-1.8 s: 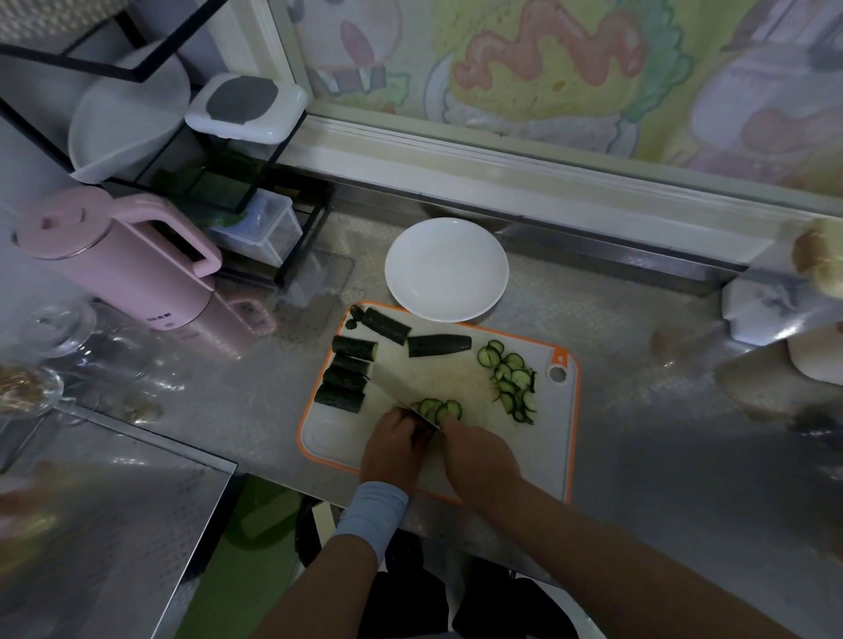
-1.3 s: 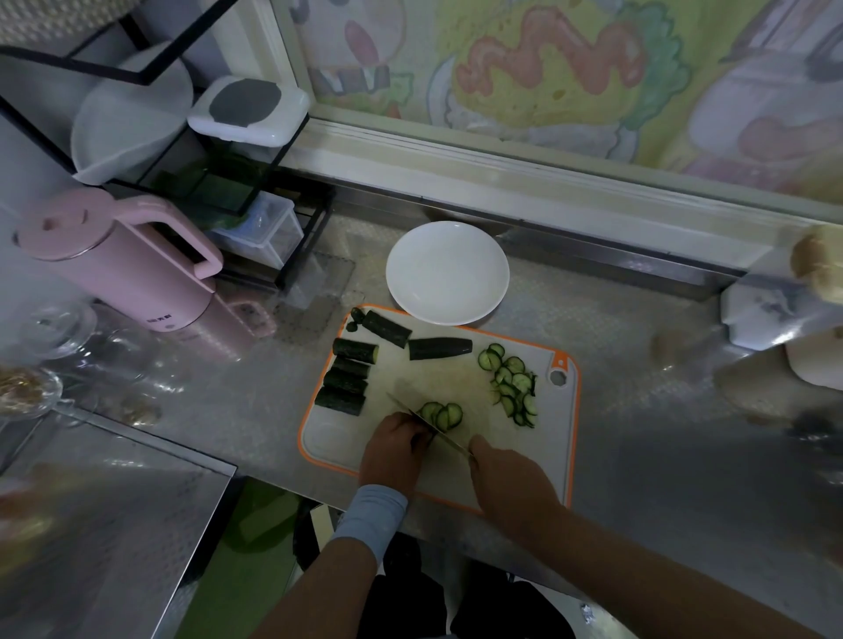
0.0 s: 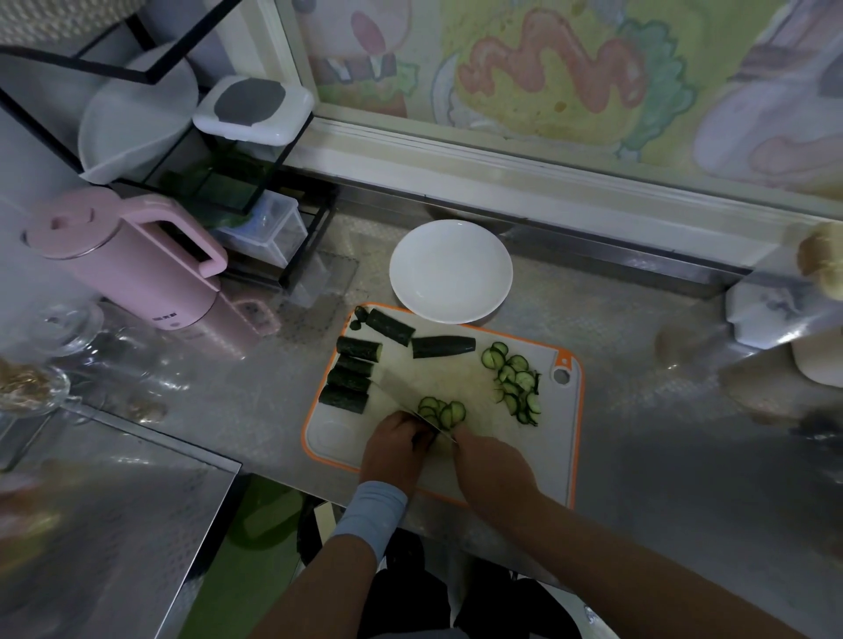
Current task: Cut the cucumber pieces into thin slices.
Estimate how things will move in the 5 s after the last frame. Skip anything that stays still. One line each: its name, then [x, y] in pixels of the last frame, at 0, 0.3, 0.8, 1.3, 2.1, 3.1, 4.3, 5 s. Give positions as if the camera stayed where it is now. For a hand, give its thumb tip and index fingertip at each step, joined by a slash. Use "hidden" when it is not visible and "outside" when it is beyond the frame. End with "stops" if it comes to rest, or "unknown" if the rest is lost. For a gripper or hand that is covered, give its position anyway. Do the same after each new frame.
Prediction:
kitchen knife with black handle: [419, 414] [441, 432] [417, 413] [433, 427] [435, 431] [419, 418] [429, 431] [419, 422]
right hand: [464, 468]/[459, 440] [479, 461]/[481, 454] [463, 478]/[458, 439] [470, 461]/[469, 443] [474, 479]/[473, 454] [469, 487]/[463, 453] [470, 465]/[466, 438] [463, 456]/[457, 436]

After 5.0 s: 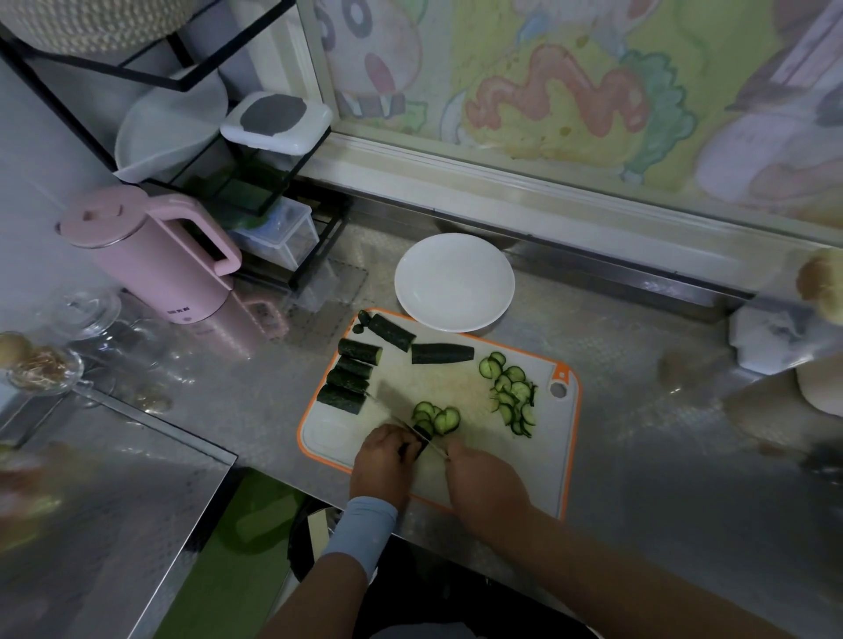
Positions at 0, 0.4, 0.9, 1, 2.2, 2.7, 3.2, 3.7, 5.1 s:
kitchen knife with black handle: [412, 424] [420, 436] [425, 439] [430, 444] [416, 436] [424, 443] [405, 425] [420, 444] [465, 428]
small batch of cucumber slices: [436, 419] [436, 419] [436, 419] [436, 419] [436, 419] [436, 419] [436, 419] [436, 419] [476, 400]
left hand: [416, 446]/[415, 451] [415, 449]/[414, 453] [414, 447]/[414, 455] [414, 448]/[413, 454] [412, 451]/[411, 458] [415, 448]/[413, 454] [412, 453]/[410, 459] [413, 451]/[411, 458] [472, 386]/[471, 382]
right hand: [454, 461]/[449, 441] [462, 509]/[459, 475] [463, 483]/[462, 455] [472, 515]/[473, 480] [446, 485]/[451, 450] [453, 487]/[457, 456] [444, 469]/[440, 441] [454, 484]/[456, 450] [496, 440]/[505, 432]

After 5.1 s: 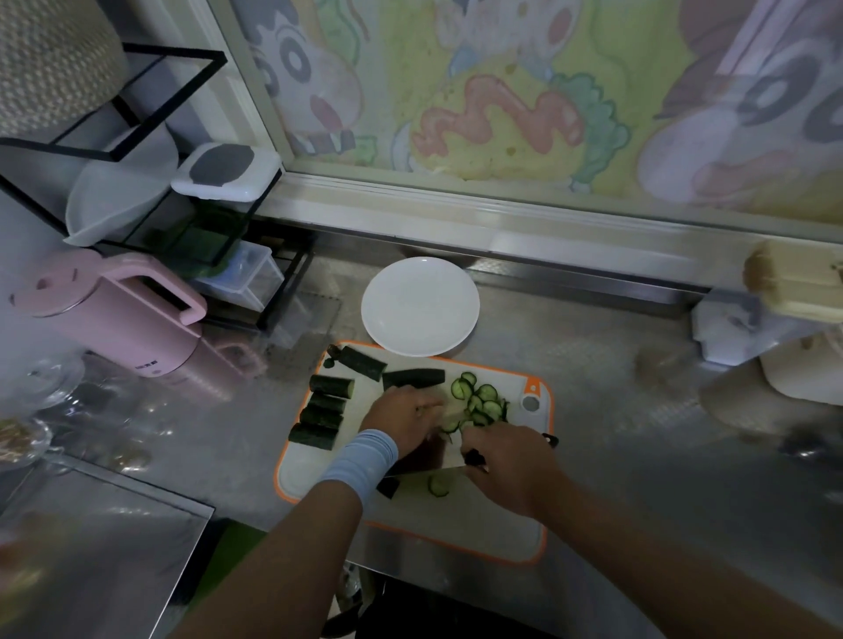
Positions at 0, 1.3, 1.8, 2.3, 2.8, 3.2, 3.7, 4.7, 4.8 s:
kitchen knife with black handle: [435, 457] [419, 460] [425, 453] [432, 438] [430, 454] [440, 423] [447, 416] [389, 471] [387, 468]
small batch of cucumber slices: [448, 424] [420, 429] [431, 421] [411, 450] [400, 457] [417, 445] [427, 442] [415, 444] [415, 444]
left hand: [441, 412]/[442, 407] [401, 418]/[387, 418] [411, 425]/[426, 429] [347, 406]/[368, 396] [384, 479]/[375, 463] [418, 464]/[410, 430] [428, 465]/[425, 454] [387, 497]/[395, 492] [387, 501]/[395, 490]
right hand: [466, 466]/[474, 457] [463, 463]/[470, 458] [461, 460]/[468, 455] [473, 448]/[481, 459] [463, 481]/[471, 492] [471, 456]/[478, 468] [475, 450]/[481, 459] [422, 499]/[413, 487] [421, 498]/[411, 489]

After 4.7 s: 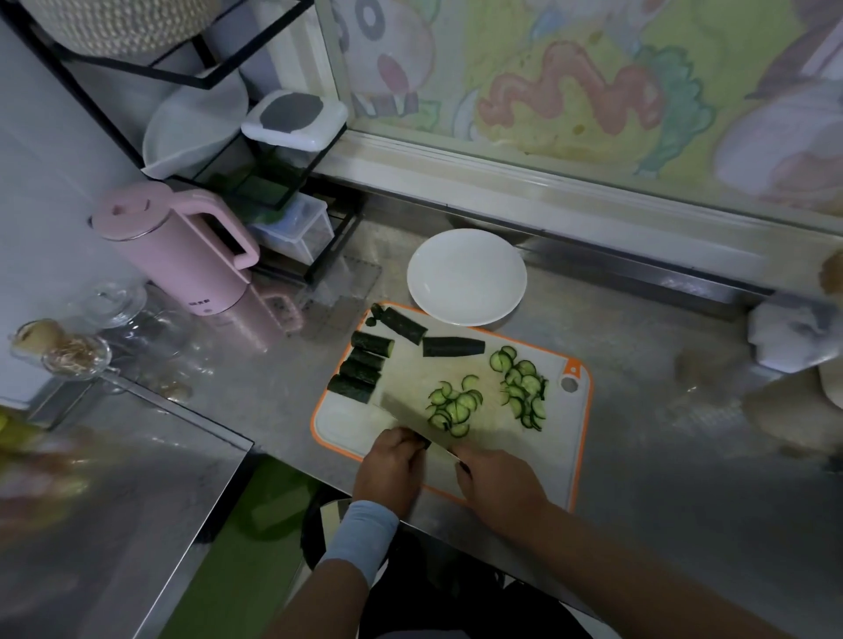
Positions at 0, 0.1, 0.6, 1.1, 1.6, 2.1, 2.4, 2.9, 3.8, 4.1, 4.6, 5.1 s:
kitchen knife with black handle: [425, 427] [423, 424] [421, 422] [428, 434] [420, 427] [433, 441] [424, 431] [435, 440] [429, 441] [413, 423] [431, 445] [428, 443]
left hand: [419, 453]/[426, 449] [418, 456]/[427, 448] [422, 451]/[421, 456] [418, 453]/[421, 454] [420, 444]/[418, 454] [418, 453]/[419, 452] [420, 446]/[417, 453] [419, 454]/[420, 455] [418, 454]/[417, 456] [418, 450]/[416, 456] stops
right hand: [456, 457]/[446, 446] [455, 456]/[445, 448] [458, 455]/[446, 443] [463, 464]/[451, 444] [459, 461]/[448, 447] [471, 468]/[458, 451] [460, 464]/[452, 454] [467, 476]/[463, 463] [460, 485]/[461, 473] [452, 462]/[448, 455] [460, 478]/[460, 468] [459, 473]/[456, 465]

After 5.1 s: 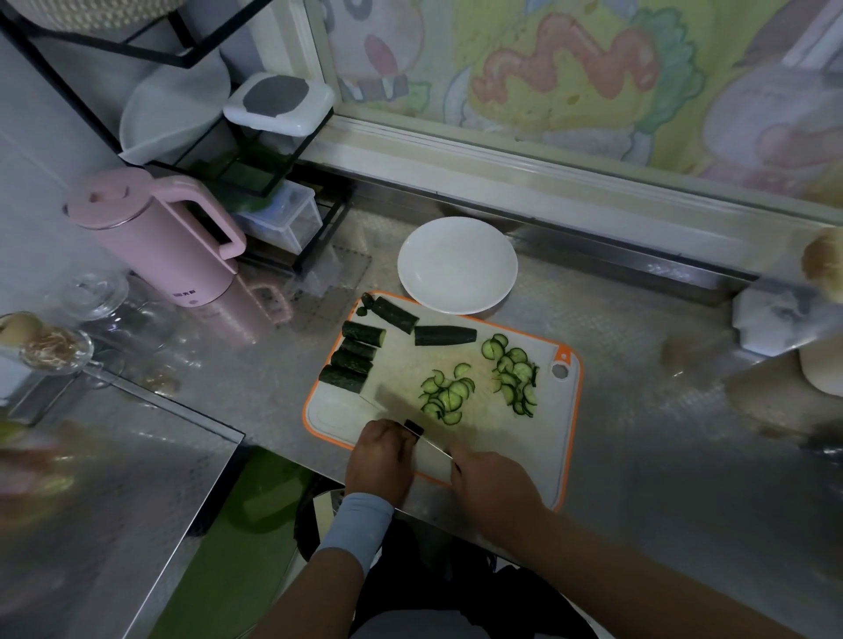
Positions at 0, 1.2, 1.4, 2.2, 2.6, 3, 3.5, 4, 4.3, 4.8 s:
kitchen knife with black handle: [421, 431] [409, 425] [401, 419] [405, 419] [421, 435] [402, 418] [416, 436] [420, 413] [464, 366] [434, 406]
left hand: [409, 451]/[409, 451] [408, 442]/[407, 449] [408, 449]/[409, 450] [407, 441]/[406, 445] [406, 438]/[405, 443] [407, 443]/[407, 444] [404, 437]/[407, 442] [412, 439]/[409, 437] [438, 408]/[443, 391] [369, 388]/[378, 375]
right hand: [453, 460]/[450, 452] [448, 473]/[447, 462] [440, 452]/[439, 442] [440, 459]/[440, 447] [456, 461]/[459, 464] [437, 445]/[438, 444] [449, 462]/[449, 459] [452, 433]/[456, 441] [490, 400]/[495, 408] [459, 433]/[461, 446]

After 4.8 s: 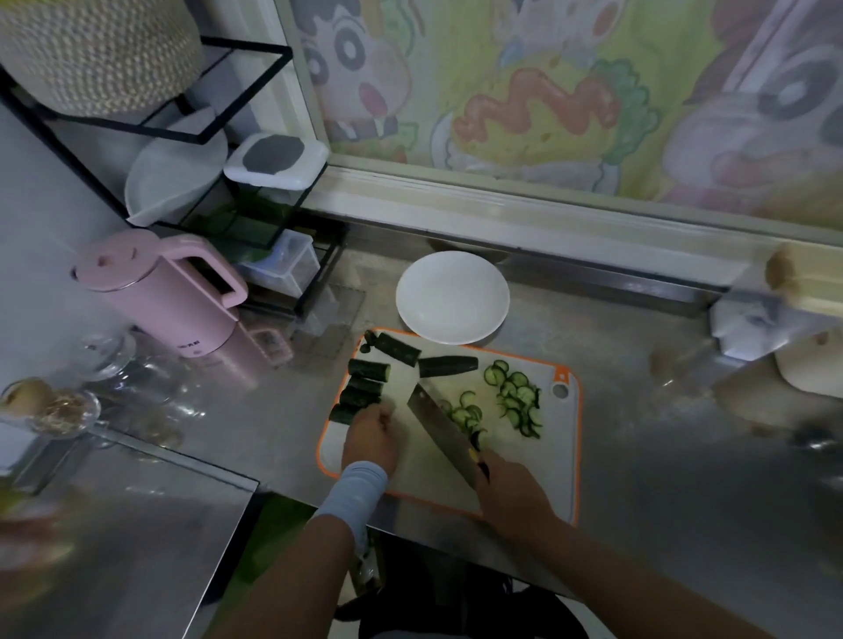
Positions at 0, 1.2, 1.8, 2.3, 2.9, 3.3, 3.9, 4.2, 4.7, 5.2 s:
kitchen knife with black handle: [447, 436] [501, 368] [460, 377] [452, 385] [523, 361] [449, 403] [500, 381] [526, 372] [560, 366] [550, 380]
long tapered cucumber piece: [448, 365] [448, 363] [417, 379] [399, 393] [436, 409] [398, 426] [403, 423] stops
small batch of cucumber slices: [466, 418] [496, 401] [496, 401] [496, 401] [496, 401] [496, 401] [496, 401] [496, 401] [521, 407] [506, 401]
left hand: [381, 423]/[388, 410] [442, 374]/[440, 361] [415, 383]/[415, 370] [401, 404]/[394, 397] [434, 415]/[433, 410] [398, 420]/[379, 423] [430, 392]/[430, 376] [465, 394]/[458, 362] [522, 421]/[523, 375] [488, 384]/[480, 361]
right hand: [473, 461]/[476, 473] [524, 401]/[528, 414] [478, 412]/[480, 427] [467, 421]/[469, 440] [508, 402]/[523, 400] [463, 438]/[466, 450] [517, 421]/[522, 433] [544, 411]/[547, 420] [582, 403]/[586, 417] [572, 413]/[579, 427]

